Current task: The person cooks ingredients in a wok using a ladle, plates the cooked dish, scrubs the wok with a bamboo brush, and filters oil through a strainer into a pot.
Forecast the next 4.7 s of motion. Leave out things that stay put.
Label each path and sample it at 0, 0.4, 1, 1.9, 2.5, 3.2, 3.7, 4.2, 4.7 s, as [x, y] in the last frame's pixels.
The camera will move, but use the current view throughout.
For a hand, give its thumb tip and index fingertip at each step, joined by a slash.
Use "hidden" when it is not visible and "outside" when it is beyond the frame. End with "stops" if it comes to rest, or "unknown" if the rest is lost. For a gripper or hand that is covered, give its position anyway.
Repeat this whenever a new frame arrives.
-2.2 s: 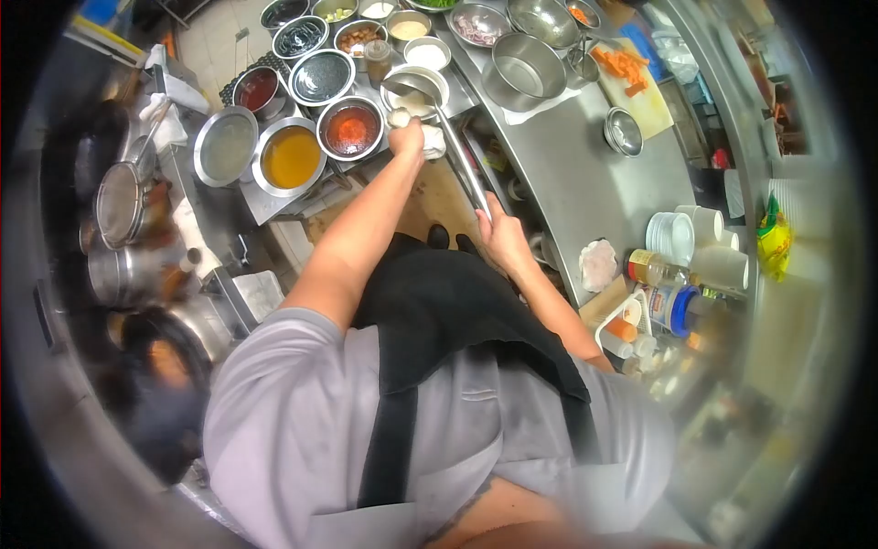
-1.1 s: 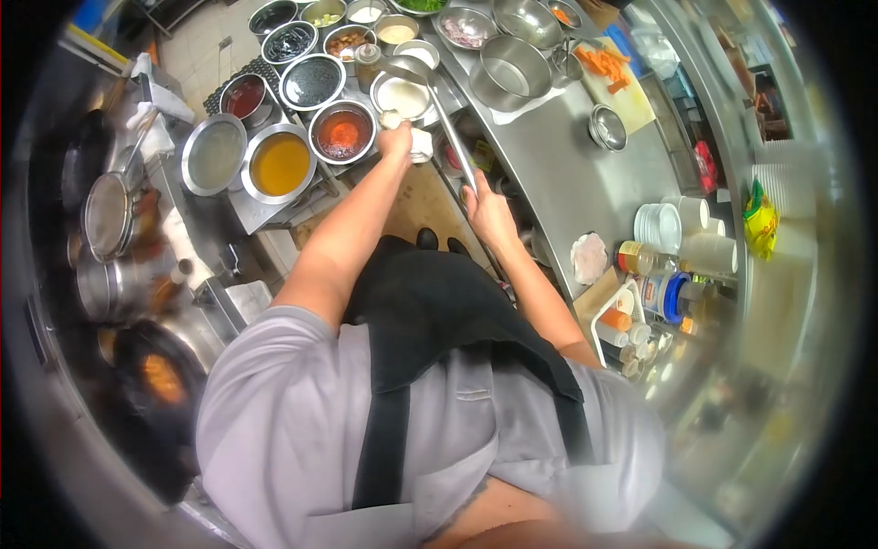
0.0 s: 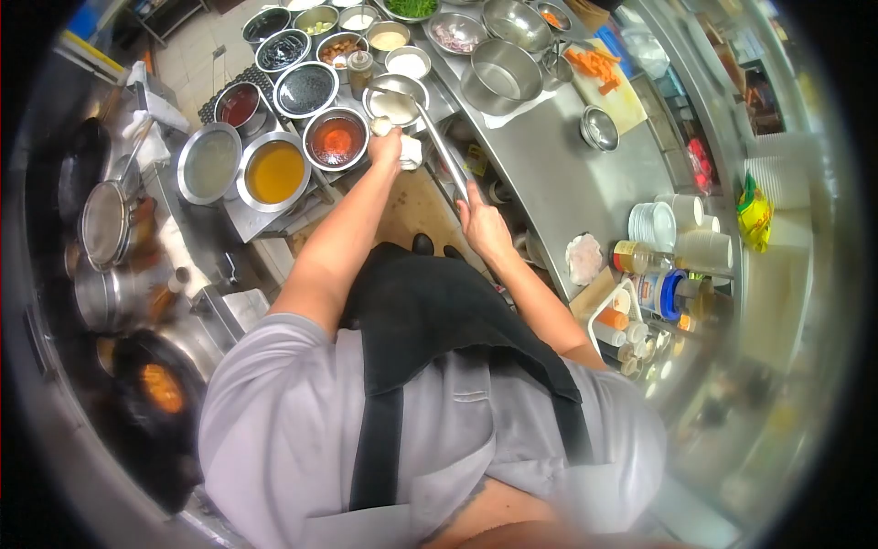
long steel ladle with wooden handle: [436, 140] [440, 135] [446, 126] [442, 137] [459, 127] [392, 148] [146, 357] [136, 401] [136, 380]
white folded cloth: [405, 148] [404, 148] [403, 167] [403, 181] [400, 210] [347, 284] [256, 346] [179, 379] [181, 371]
left hand: [400, 125]/[394, 128] [397, 126]/[391, 131] [398, 142]/[395, 146] [400, 157]/[395, 160] [402, 191]/[400, 192] [337, 274]/[340, 268] [240, 349]/[241, 341] [174, 397]/[170, 382] [175, 385]/[173, 378]
right hand: [464, 203]/[474, 185] [469, 203]/[477, 185] [470, 186]/[476, 173] [465, 190]/[463, 193] [494, 180]/[482, 181] [456, 171]/[439, 179] [166, 343]/[177, 342] [156, 389]/[152, 381] [134, 342]/[130, 336]

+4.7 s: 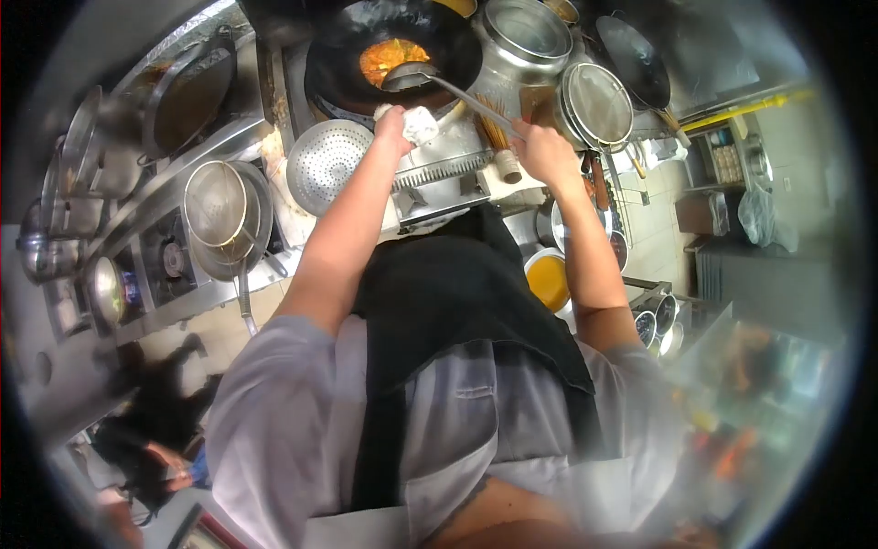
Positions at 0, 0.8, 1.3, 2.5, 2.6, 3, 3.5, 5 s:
long steel ladle with wooden handle: [464, 96] [480, 96] [479, 101] [454, 77] [460, 69] [468, 87] [474, 76] [469, 64]
white folded cloth: [418, 126] [433, 150] [422, 121] [424, 141] [427, 178] [430, 136] [423, 141] [425, 174]
black wok: [394, 52] [399, 75] [388, 56] [391, 66] [392, 86] [393, 72] [395, 70] [391, 82]
orange stir-fried food: [392, 59] [398, 70] [392, 61] [388, 64] [389, 54] [396, 70] [401, 54] [397, 30]
left hand: [405, 108]/[413, 108] [411, 134]/[417, 134] [406, 104]/[414, 102] [409, 128]/[412, 127] [415, 159]/[414, 155] [412, 121]/[417, 119] [407, 124]/[410, 124] [403, 153]/[404, 150]
right hand: [517, 142]/[520, 133] [531, 145]/[533, 132] [528, 133]/[532, 132] [499, 111]/[502, 107] [504, 114]/[506, 105] [533, 116]/[530, 109] [533, 117]/[527, 102] [514, 109]/[516, 96]

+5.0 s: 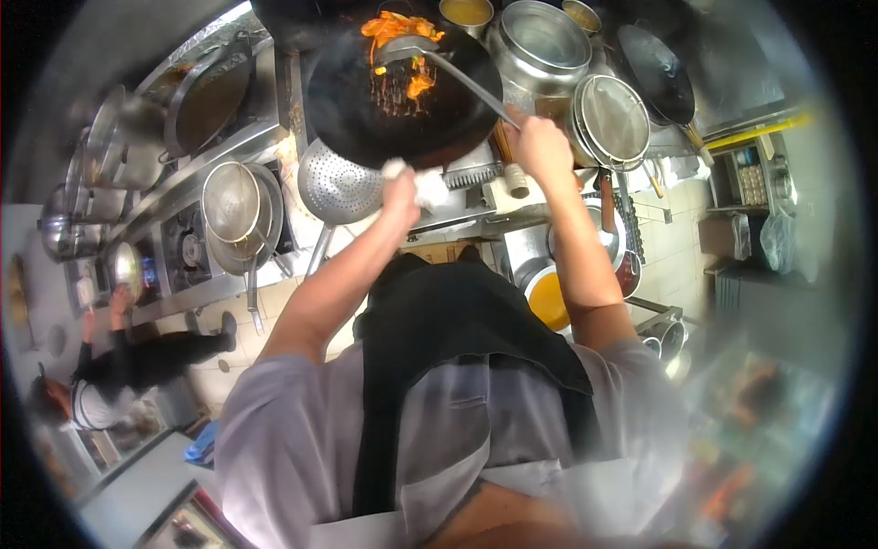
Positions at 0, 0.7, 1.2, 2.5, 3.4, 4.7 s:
long steel ladle with wooden handle: [464, 80] [457, 91] [448, 114] [459, 111] [402, 108] [399, 135]
white folded cloth: [427, 187] [428, 145] [430, 146] [420, 129] [406, 128] [391, 182]
black wok: [403, 91] [392, 92] [292, 137] [283, 130] [352, 123] [263, 167]
orange stir-fried food: [402, 41] [396, 73] [391, 85] [390, 81] [363, 74] [348, 82]
left hand: [405, 166]/[408, 162] [409, 133]/[415, 132] [410, 130]/[415, 127] [400, 113]/[406, 113] [391, 109]/[406, 107] [378, 154]/[387, 154]
right hand: [509, 126]/[513, 112] [503, 120]/[508, 120] [507, 150]/[516, 144] [480, 168]/[483, 182] [441, 107]/[412, 117] [460, 160]/[427, 174]

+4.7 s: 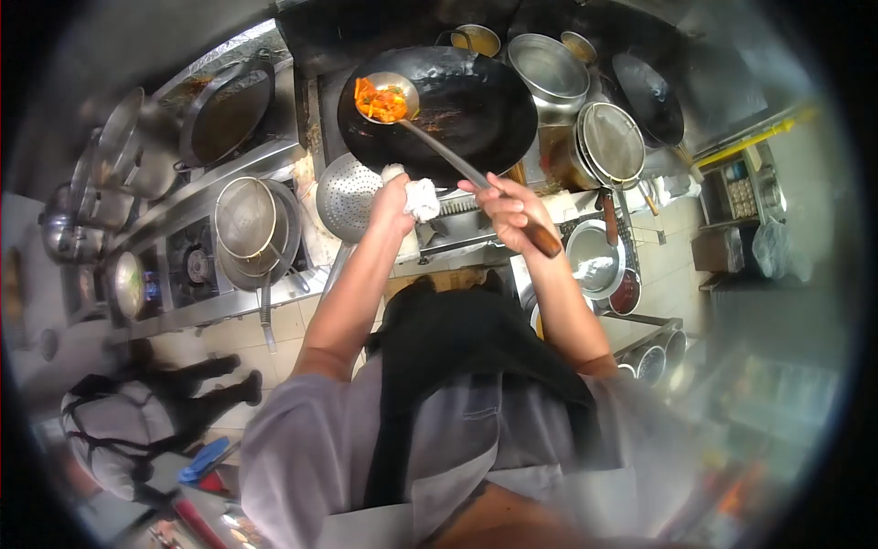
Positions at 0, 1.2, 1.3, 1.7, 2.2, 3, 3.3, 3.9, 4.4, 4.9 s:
long steel ladle with wooden handle: [439, 148] [429, 132] [437, 133] [431, 124] [459, 131] [547, 528] outside outside [523, 532] [541, 478]
white folded cloth: [418, 198] [410, 181] [411, 184] [406, 179] [409, 159] [474, 327] [487, 440] [475, 471] [483, 413] [550, 455]
black wok: [436, 113] [427, 101] [428, 104] [419, 101] [429, 95] [504, 346] stops
orange stir-fried food: [380, 102] [379, 85] [387, 88] [375, 80] [419, 80] [624, 438] [551, 544] [536, 530] [573, 478] [611, 405]
left hand: [407, 171]/[415, 172] [398, 163]/[401, 161] [398, 165]/[400, 164] [395, 161]/[396, 159] [403, 142]/[405, 142] [490, 325]/[481, 315] [499, 447]/[501, 438] [480, 478]/[480, 474] [492, 420]/[498, 411] [563, 459]/[551, 458]
right hand: [493, 172]/[463, 184] [468, 153]/[445, 166] [468, 153]/[451, 166] [472, 144]/[449, 155] [489, 161]/[467, 166] [506, 545]/[507, 533] outside outside outside/[490, 536] [516, 503]/[516, 496]

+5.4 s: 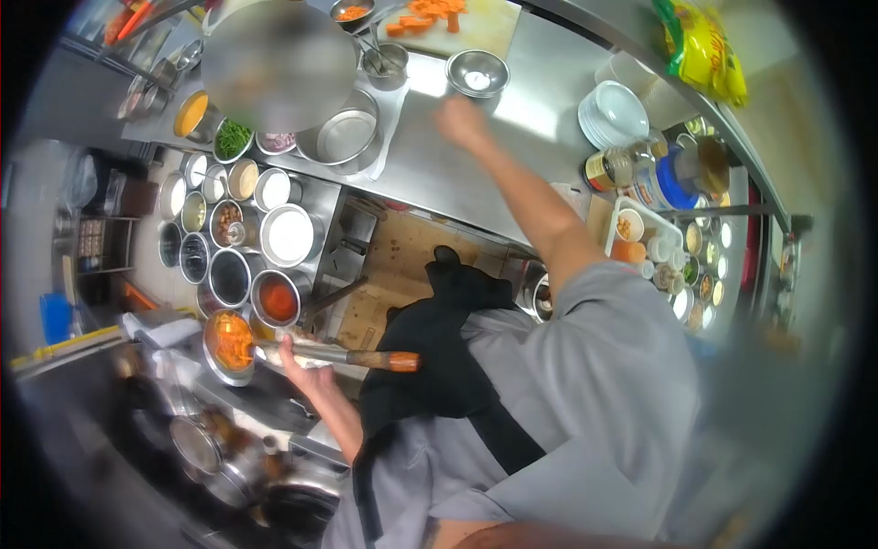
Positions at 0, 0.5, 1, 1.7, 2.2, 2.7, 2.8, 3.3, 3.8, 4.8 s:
long steel ladle with wooden handle: [309, 351] [316, 332] [299, 328] [326, 316] [338, 323] [339, 334] [341, 335] [346, 332] stops
white folded cloth: [305, 354] [306, 338] [301, 335] [326, 322] [336, 327] [335, 338] [338, 340] [345, 336] [346, 329] [342, 329]
orange stir-fried food: [232, 340] [233, 332] [220, 331] [260, 300] [251, 289] [245, 323] [249, 329] [255, 339] [253, 315] [252, 306]
small steel bowl: [477, 73] [477, 73] [477, 73] [477, 73] [477, 73] [477, 73] [474, 75] [481, 70] [480, 153] [504, 162]
pale pink wiping rag: [571, 199] [571, 199] [571, 199] [571, 199] [571, 199] [571, 199] [571, 199] [571, 199] [571, 199] [474, 146]
left hand: [286, 335]/[293, 333] [295, 321]/[300, 320] [286, 322]/[293, 314] [322, 310]/[328, 302] [329, 308]/[332, 300] [321, 319]/[324, 313] [322, 325]/[326, 320] [335, 323]/[332, 318] [336, 310]/[338, 303] [329, 312]/[332, 307]
right hand: [442, 114]/[448, 113] [473, 103]/[471, 102] [513, 192]/[530, 173] [517, 229]/[536, 209] [505, 196]/[513, 188] [488, 99]/[482, 82] [483, 99]/[474, 88] [482, 98]/[475, 97] [479, 184]/[474, 180] [491, 160]/[479, 139]

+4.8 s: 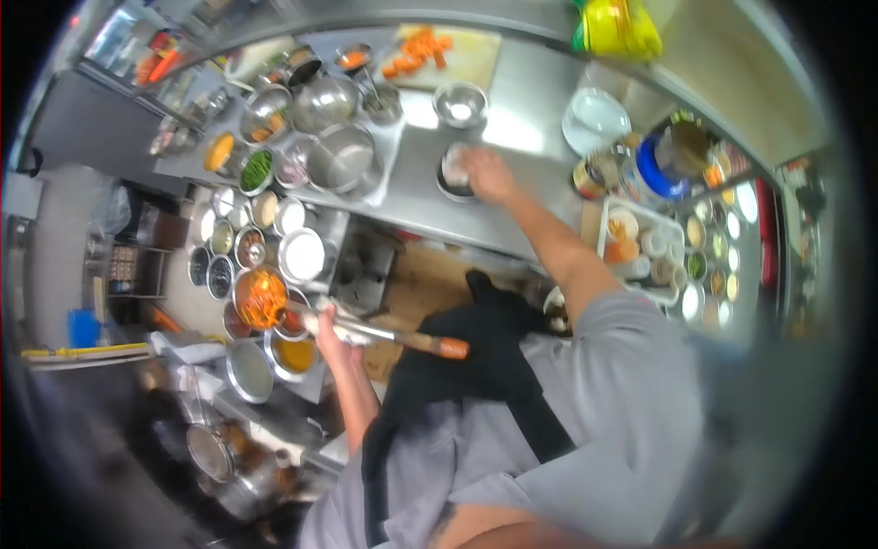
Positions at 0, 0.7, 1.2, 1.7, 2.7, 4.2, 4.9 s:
pale pink wiping rag: [458, 166] [463, 173] [467, 170] [532, 175] [530, 204] stops
right hand: [473, 176]/[460, 158] [457, 194]/[449, 176] [447, 194]/[463, 174] [516, 170]/[539, 171] [498, 146]/[491, 141] [453, 197]/[450, 195] [461, 220]/[456, 206]

